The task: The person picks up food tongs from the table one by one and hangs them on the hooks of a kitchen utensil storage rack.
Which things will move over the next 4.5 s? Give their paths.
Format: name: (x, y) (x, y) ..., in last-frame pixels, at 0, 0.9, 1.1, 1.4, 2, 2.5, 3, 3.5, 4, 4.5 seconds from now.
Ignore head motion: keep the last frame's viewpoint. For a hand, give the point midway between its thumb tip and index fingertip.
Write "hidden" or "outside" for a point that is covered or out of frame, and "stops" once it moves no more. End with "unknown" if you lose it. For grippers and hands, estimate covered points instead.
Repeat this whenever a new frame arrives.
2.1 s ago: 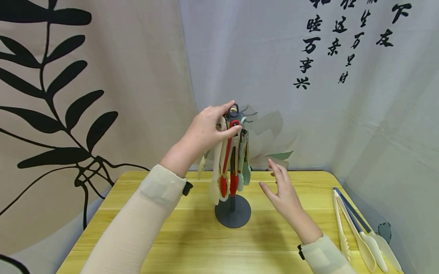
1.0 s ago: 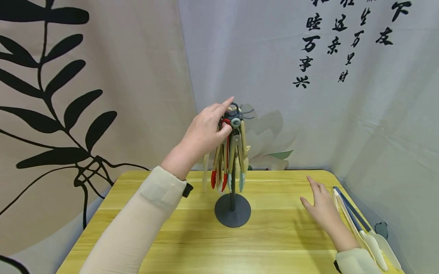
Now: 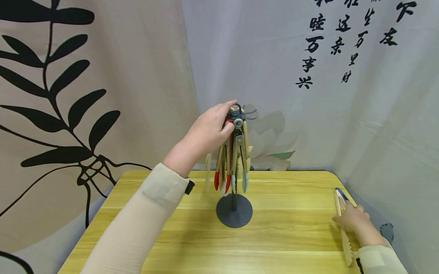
cream plastic tongs: (345, 228) (348, 227) (347, 227) (347, 227) (342, 223) (333, 214) (324, 205) (312, 196) (298, 186) (292, 179)
left hand: (230, 111) (236, 113) stops
right hand: (335, 209) (337, 220) (338, 221) (337, 220) (335, 211) (324, 202) (315, 196) (305, 188) (294, 180) (289, 176)

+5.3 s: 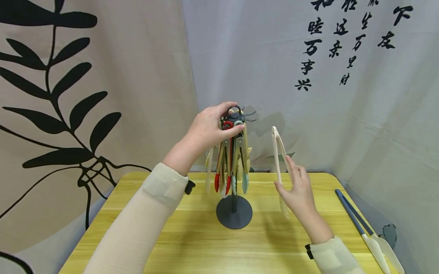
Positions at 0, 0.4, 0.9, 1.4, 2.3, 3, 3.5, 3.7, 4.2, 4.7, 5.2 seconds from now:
cream plastic tongs: (282, 169) (281, 166) (278, 162) (274, 159) (270, 154) (268, 154) (266, 154) (266, 154) (264, 154) (261, 153) (258, 152)
right hand: (277, 170) (275, 168) (272, 164) (269, 161) (265, 157) (262, 157) (260, 157) (259, 157) (258, 157) (255, 156) (252, 156)

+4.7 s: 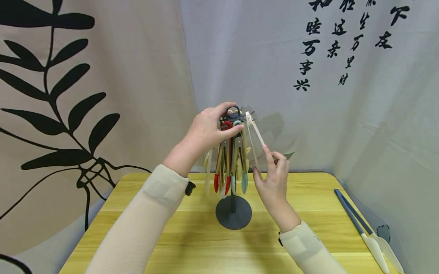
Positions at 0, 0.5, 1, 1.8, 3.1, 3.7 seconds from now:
cream plastic tongs: (260, 153) (258, 152) (255, 151) (253, 151) (247, 158) (247, 158)
right hand: (255, 156) (251, 156) (248, 156) (248, 158) (284, 171) (308, 181)

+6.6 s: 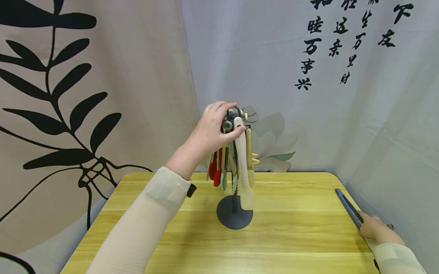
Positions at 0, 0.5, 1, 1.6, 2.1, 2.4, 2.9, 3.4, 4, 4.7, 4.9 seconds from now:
blue-handled tongs with white tips: hidden (359, 224) (346, 211) (334, 200) (328, 196) (322, 192) (312, 184) (306, 177) (299, 172) (288, 166) (286, 164)

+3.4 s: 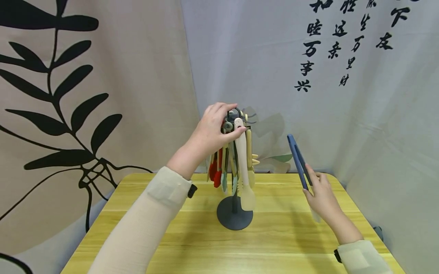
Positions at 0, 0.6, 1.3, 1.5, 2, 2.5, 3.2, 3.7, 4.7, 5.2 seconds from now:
blue-handled tongs with white tips: (305, 178) (298, 173) (287, 167) (285, 165) (277, 161) (273, 158) (271, 157) (271, 156) (270, 157) (266, 156)
right hand: (300, 176) (294, 173) (283, 169) (281, 168) (273, 166) (268, 163) (266, 163) (265, 162) (264, 161) (260, 162)

